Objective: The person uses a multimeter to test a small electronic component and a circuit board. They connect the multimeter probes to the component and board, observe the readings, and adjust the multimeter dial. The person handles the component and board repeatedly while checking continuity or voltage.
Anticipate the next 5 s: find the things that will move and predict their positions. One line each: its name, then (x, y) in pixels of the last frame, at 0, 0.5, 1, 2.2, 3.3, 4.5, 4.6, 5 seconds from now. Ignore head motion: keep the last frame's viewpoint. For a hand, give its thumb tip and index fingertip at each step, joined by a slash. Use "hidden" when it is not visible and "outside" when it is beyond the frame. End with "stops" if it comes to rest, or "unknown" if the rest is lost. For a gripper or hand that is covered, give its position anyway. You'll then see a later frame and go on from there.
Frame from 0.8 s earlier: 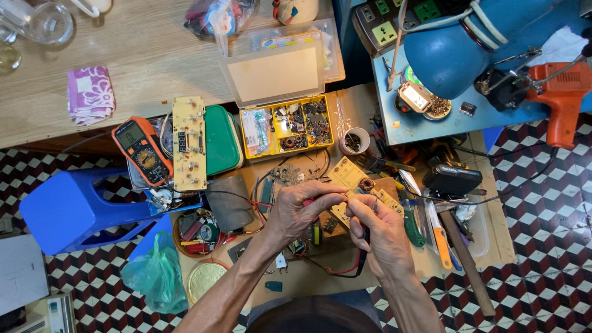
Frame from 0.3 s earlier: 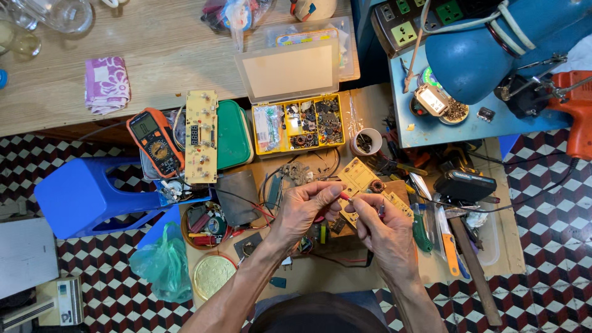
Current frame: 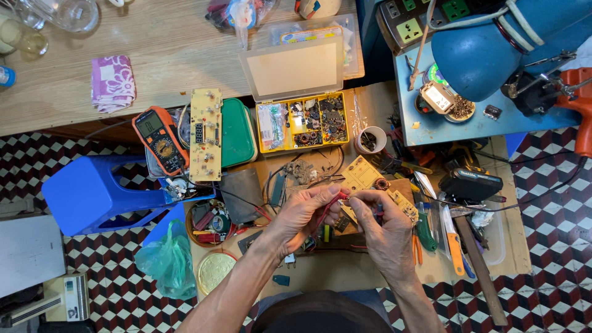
red and black multimeter probes: (376, 213) (374, 214) (373, 214) (364, 216) (372, 214) (342, 241) (344, 243) (322, 251)
red alligator clip test lead: (340, 195) (339, 197) (341, 194) (345, 193) (338, 194) (253, 220) (171, 231) (152, 245)
left hand: (332, 188)/(345, 192) (329, 189)/(341, 188) (331, 195)/(341, 183) (337, 193)/(343, 186) (327, 193)/(340, 191) (251, 233)/(257, 214) (167, 247)/(168, 224) (149, 262)/(157, 240)
right hand: (354, 203)/(352, 200) (351, 204)/(349, 203) (356, 203)/(351, 207) (353, 208)/(359, 205) (346, 209)/(349, 199) (339, 215)/(331, 213) (342, 216)/(332, 210) (315, 233)/(313, 230)

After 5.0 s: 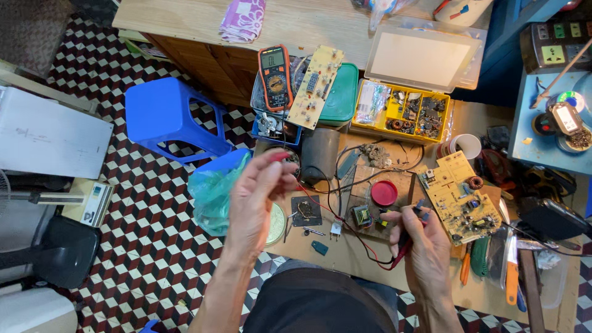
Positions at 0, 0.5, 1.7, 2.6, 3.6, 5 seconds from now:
red and black multimeter probes: (410, 231) (387, 220) (455, 231) (490, 160) (495, 167) (445, 175)
red alligator clip test lead: (279, 156) (334, 193) (414, 185) (459, 144) (461, 149) (424, 160)
left hand: (273, 169)/(282, 155) (324, 188)/(339, 189) (404, 179)/(418, 184) (459, 137)/(463, 147) (461, 143)/(459, 146) (408, 175)/(424, 156)
right hand: (411, 211)/(404, 209) (368, 213)/(365, 211) (439, 220)/(434, 215) (479, 146)/(472, 143) (484, 151)/(475, 151) (431, 172)/(424, 175)

